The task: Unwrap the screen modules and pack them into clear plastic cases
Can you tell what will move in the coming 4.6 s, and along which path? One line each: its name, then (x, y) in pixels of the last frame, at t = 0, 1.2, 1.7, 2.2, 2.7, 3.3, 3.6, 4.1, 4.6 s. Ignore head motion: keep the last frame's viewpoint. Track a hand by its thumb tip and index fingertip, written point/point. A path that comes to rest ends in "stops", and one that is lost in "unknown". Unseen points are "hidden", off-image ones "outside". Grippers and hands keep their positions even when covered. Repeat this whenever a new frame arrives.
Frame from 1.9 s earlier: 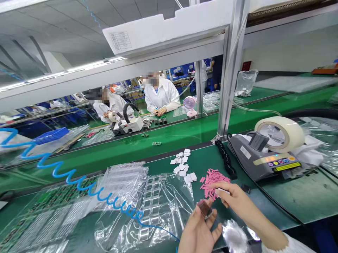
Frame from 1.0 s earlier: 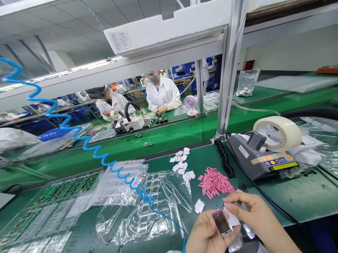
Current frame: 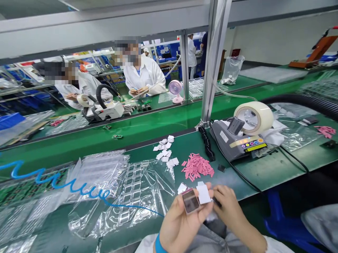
small dark screen module: (191, 201) (215, 213) (218, 221) (216, 220) (221, 228) (237, 226) (228, 201) (224, 199) (221, 203)
white backlight plate: (203, 193) (235, 178) (222, 209) (217, 218) (222, 228) (236, 226) (228, 201) hidden hidden
left hand: (182, 194)/(195, 192) (206, 202)/(227, 209) (210, 201)/(232, 219) (212, 202)/(229, 213) (215, 212)/(228, 224) (228, 206)/(241, 209) (229, 209)/(227, 202) (220, 195)/(222, 199) (217, 200)/(217, 206)
right hand: (207, 198)/(209, 200) (242, 176)/(229, 166) (231, 219)/(218, 217) (229, 238)/(219, 232) (224, 242)/(221, 234) (250, 236)/(228, 211) (231, 207)/(230, 198) (259, 149)/(257, 154) (226, 204)/(230, 215)

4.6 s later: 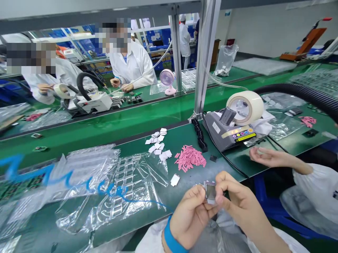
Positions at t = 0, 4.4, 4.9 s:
small dark screen module: (211, 192) (165, 177) (165, 177)
bunch of green circuit boards: hidden outside (37, 182)

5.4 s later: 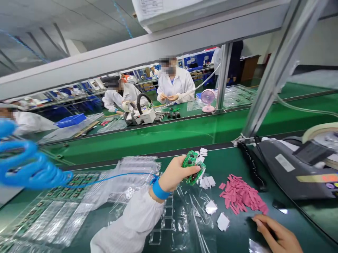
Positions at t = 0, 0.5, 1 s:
bunch of green circuit boards: (193, 167) (210, 166) (215, 166)
left hand: (201, 168)/(194, 169) (209, 153)/(215, 164) (215, 159)/(218, 162)
right hand: (256, 222)/(253, 221) (259, 217)/(254, 220) (261, 216)/(256, 220)

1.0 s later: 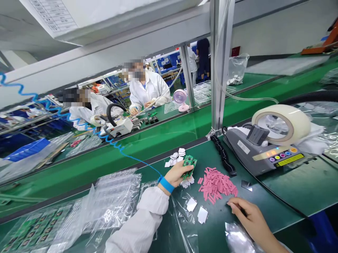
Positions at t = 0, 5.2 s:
bunch of green circuit boards: (189, 167) (163, 189)
large clear plastic tray: (48, 226) outside
left hand: (189, 160)/(192, 162) outside/(143, 240)
right hand: (230, 204)/(228, 208) (168, 180)/(170, 179)

